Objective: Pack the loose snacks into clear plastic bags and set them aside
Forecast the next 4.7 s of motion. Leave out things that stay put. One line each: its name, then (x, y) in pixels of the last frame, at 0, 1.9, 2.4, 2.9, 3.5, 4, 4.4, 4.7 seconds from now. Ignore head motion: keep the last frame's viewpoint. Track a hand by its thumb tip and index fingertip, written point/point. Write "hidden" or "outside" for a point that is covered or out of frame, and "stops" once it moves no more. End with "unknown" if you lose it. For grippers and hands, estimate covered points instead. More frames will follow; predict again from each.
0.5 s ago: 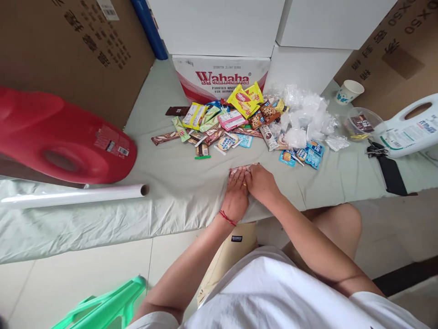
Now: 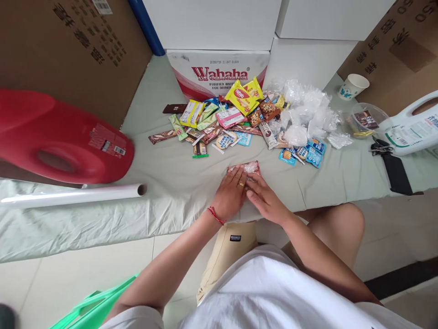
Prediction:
red snack packets in clear wrap: (245, 170) (410, 107) (373, 117) stops
clear plastic sheet: (339, 140) (339, 140) (339, 140) (339, 140) (337, 137) (287, 160) (282, 170) (280, 173)
left hand: (245, 189)/(249, 172) (274, 168)/(278, 170) (272, 167)/(277, 172) (265, 170)/(264, 174) (267, 164)/(254, 166) (283, 178)/(278, 164) (272, 164)/(271, 171) (281, 175)/(275, 174)
right hand: (248, 192)/(240, 183) (400, 105)/(410, 107) (378, 102)/(391, 112) (385, 95)/(374, 108) (341, 145)/(337, 141) (285, 164)/(285, 171) (283, 172)/(285, 173) (276, 176)/(281, 180)

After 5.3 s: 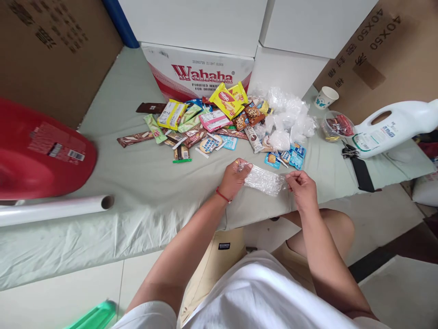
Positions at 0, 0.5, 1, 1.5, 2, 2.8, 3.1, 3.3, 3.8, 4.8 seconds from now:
clear plastic sheet: (265, 181) (256, 178) (252, 180) (255, 198) (263, 200) (268, 204) (255, 196) (247, 192) (251, 185) (232, 187)
left hand: (254, 163)/(247, 170) (245, 155)/(244, 163) (257, 180)/(248, 176) (249, 190)/(244, 194) (227, 193)/(226, 201) (249, 198)/(239, 192) (227, 182)/(216, 179) (221, 171)/(208, 173) (219, 163)/(213, 169) (197, 157)/(193, 161)
right hand: (286, 175)/(289, 177) (272, 184)/(267, 185) (264, 186)/(262, 187) (263, 186)/(267, 177) (283, 180)/(282, 181) (293, 181)/(291, 182) (284, 172)/(283, 173) (279, 170)/(277, 171) (223, 188)/(223, 189) (256, 170)/(261, 175)

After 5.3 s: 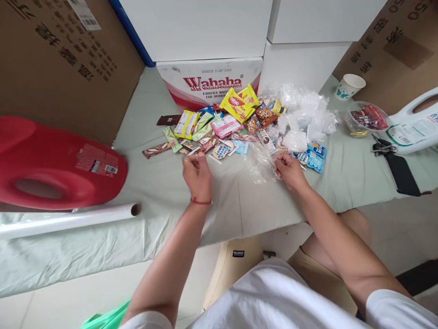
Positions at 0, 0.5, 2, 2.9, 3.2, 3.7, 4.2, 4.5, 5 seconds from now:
clear plastic sheet: (255, 163) (272, 171) (262, 188) (244, 188) (237, 192) (244, 182) (233, 189) (224, 195) (236, 187)
left hand: (203, 153)/(204, 157) (254, 142)/(259, 151) unknown
right hand: (271, 157)/(275, 161) (280, 173)/(281, 175) (294, 160)/(294, 159) (236, 149)/(229, 149) (227, 156)/(220, 157) (229, 151)/(223, 148) (255, 237)/(248, 209) (274, 222)/(264, 208) (256, 186)/(263, 169)

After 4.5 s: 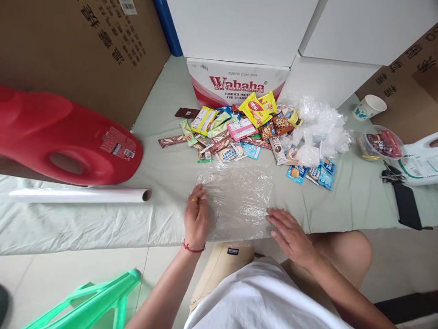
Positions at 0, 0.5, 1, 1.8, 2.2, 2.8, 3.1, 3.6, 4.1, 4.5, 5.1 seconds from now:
clear plastic sheet: (237, 201) (252, 198) stops
white and brown snack bar: (277, 150) (277, 150) (277, 150) (277, 150) (275, 143) (253, 189) stops
pink snack packet: (242, 129) (242, 129) (242, 129) (242, 129) (242, 129) (242, 129) (242, 129) (242, 129) (242, 135) (262, 159) (282, 168)
left hand: (204, 197)/(208, 192) (225, 197)/(228, 187) (230, 217)/(224, 201) (243, 174)/(245, 165) (245, 175)/(245, 165) (239, 170)/(243, 165) stops
right hand: (274, 231)/(266, 215) (261, 193)/(270, 178) (253, 192)/(251, 179) (251, 215)/(244, 210) (275, 151)/(281, 147) (262, 192)/(254, 184) (256, 165)/(255, 164) (268, 144)/(267, 144) (246, 141)/(240, 132) (261, 165)/(251, 153) (281, 177)/(274, 166)

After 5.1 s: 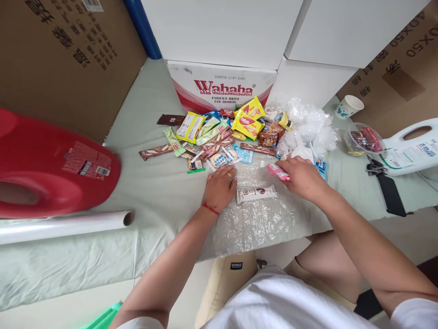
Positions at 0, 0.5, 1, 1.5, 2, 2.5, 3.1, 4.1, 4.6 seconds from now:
clear plastic sheet: (257, 207) (257, 207) (257, 207) (257, 207) (257, 207) (257, 207) (257, 207) (250, 215) (252, 216)
white and brown snack bar: (257, 193) (242, 200) (280, 121) (278, 127) stops
pink snack packet: (279, 172) (250, 202) (304, 120) (245, 200) (248, 200) (248, 200) hidden hidden hidden
yellow Nabati wafer packet: (247, 125) (247, 125) (247, 125) (247, 125) (247, 126) (246, 150) (248, 201) (252, 202) (252, 202)
left hand: (235, 179)/(239, 171) (235, 180)/(238, 171) (232, 179)/(238, 171) (227, 180)/(238, 172) (227, 180)/(238, 171) (227, 180)/(238, 172) (217, 171)/(218, 162) (217, 189)/(222, 191) (228, 182)/(230, 161)
right hand: (279, 181)/(270, 170) (257, 200)/(250, 195) (293, 136)/(294, 124) (250, 209)/(244, 189) (248, 149)/(251, 135) (249, 168)/(241, 139) (249, 193)/(244, 174) (268, 181)/(266, 178) (269, 184)/(265, 182)

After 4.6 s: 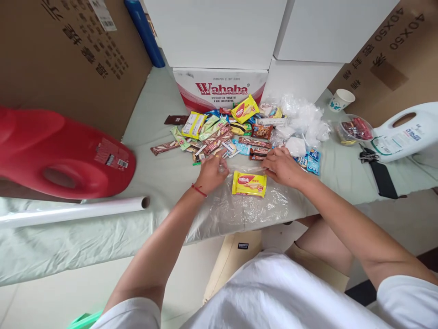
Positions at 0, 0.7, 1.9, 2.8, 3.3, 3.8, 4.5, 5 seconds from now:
clear plastic sheet: (249, 196) (250, 202) (251, 200) (248, 194) (245, 193) (242, 193) (237, 188) (236, 187)
left hand: (228, 170)/(229, 152) (211, 207)/(217, 211) (247, 198)/(250, 196) (240, 191)/(251, 192) (229, 198)/(241, 197) (230, 198)/(239, 200) (226, 201)/(228, 194) (229, 196)/(228, 198)
right hand: (264, 170)/(261, 169) (288, 194)/(281, 194) (259, 217)/(254, 217) (258, 178)/(255, 180) (256, 193)/(249, 176) (254, 199)/(250, 199) (251, 184)/(251, 186) (250, 183)/(251, 186)

